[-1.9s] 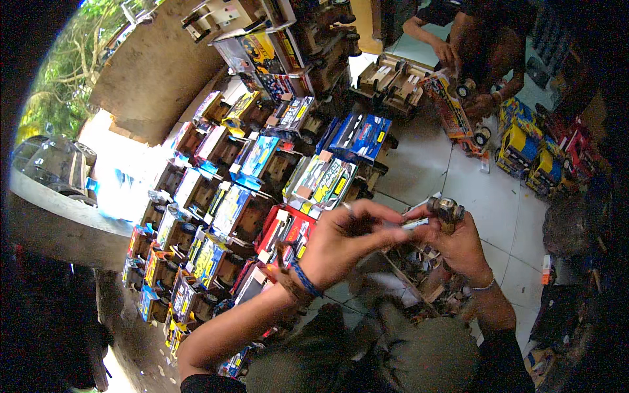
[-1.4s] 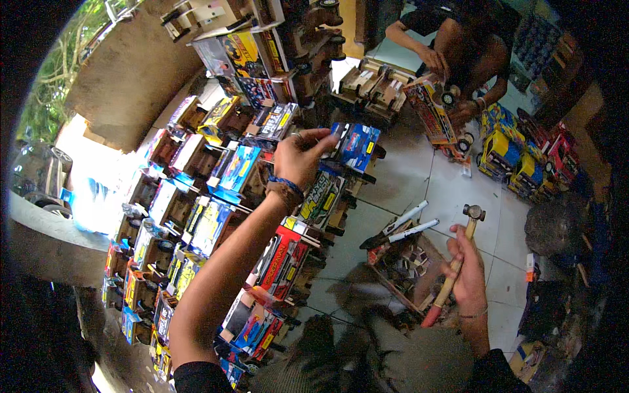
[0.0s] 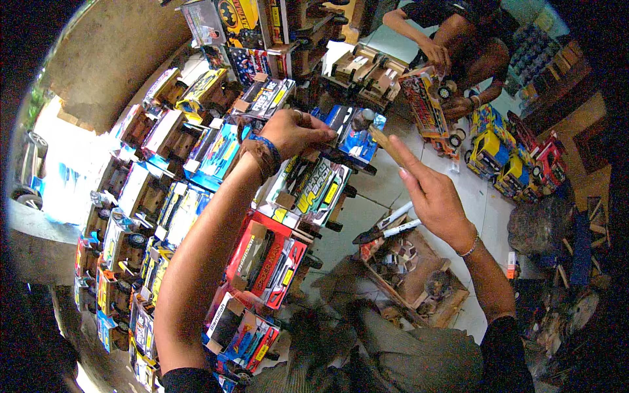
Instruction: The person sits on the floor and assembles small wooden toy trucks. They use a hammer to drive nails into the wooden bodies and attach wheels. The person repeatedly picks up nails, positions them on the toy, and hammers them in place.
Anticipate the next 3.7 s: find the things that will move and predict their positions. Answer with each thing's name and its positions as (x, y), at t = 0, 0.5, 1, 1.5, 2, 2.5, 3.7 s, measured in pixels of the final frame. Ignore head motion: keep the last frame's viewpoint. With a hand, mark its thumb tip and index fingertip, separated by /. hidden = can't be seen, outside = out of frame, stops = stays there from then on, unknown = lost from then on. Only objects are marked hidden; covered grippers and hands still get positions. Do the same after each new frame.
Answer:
wooden-handled hammer: (391, 149) (379, 149) (382, 143) (496, 227) (462, 237) (479, 269) (466, 284)
left hand: (333, 134)/(326, 138) (332, 134)/(323, 139) (331, 136)/(322, 139) (326, 138)/(315, 137) (325, 132)/(319, 137) (332, 108)/(320, 106) (419, 309)/(426, 299)
right hand: (403, 174)/(399, 135) (396, 179)/(384, 141) (394, 172)/(386, 134) (487, 236)/(497, 214) (462, 252)/(469, 227) (473, 275)/(482, 263) (458, 288)/(458, 285)

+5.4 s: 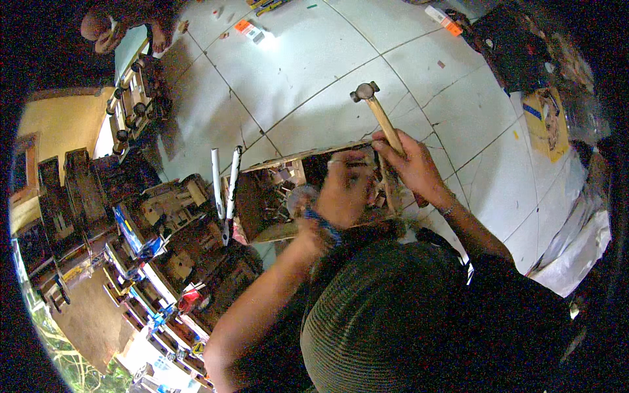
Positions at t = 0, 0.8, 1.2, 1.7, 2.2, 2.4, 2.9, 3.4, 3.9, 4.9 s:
wooden-handled hammer: (387, 130) (393, 150) (338, 149) (321, 137) (229, 153) (207, 171) (149, 268) (162, 361) (201, 378) (233, 378)
small nail: hidden hidden (329, 188) (217, 300) (176, 341) (182, 361) (230, 387) (243, 386) (239, 381) (238, 380)
left hand: (370, 173)/(358, 160) (354, 198)/(348, 180) (316, 187)/(311, 157) (172, 276)/(169, 257) (177, 348)/(176, 339) (184, 368)/(182, 359) (233, 392)/(231, 385) (245, 389)/(244, 383) (242, 385)/(239, 379) (241, 384)/(240, 378)
right hand: (378, 148)/(377, 139) (384, 183)/(376, 165) (339, 189)/(317, 159) (318, 167)/(305, 147) (235, 183)/(226, 159) (216, 198)/(208, 169) (164, 278)/(145, 259) (179, 364)/(173, 357) (216, 383)/(211, 375) (230, 366)/(229, 382)

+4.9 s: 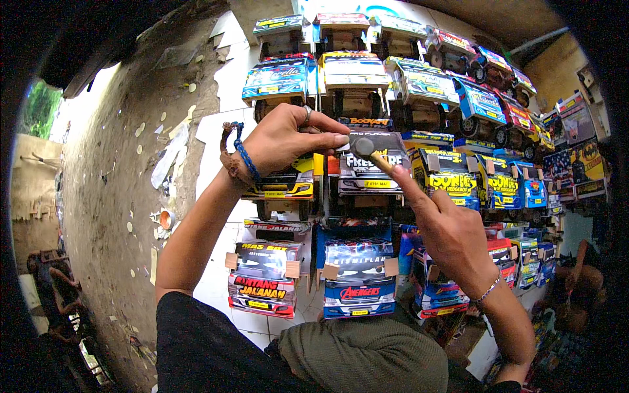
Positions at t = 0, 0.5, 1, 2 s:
wooden-handled hammer: (391, 173) (401, 174) (404, 166) (404, 168)

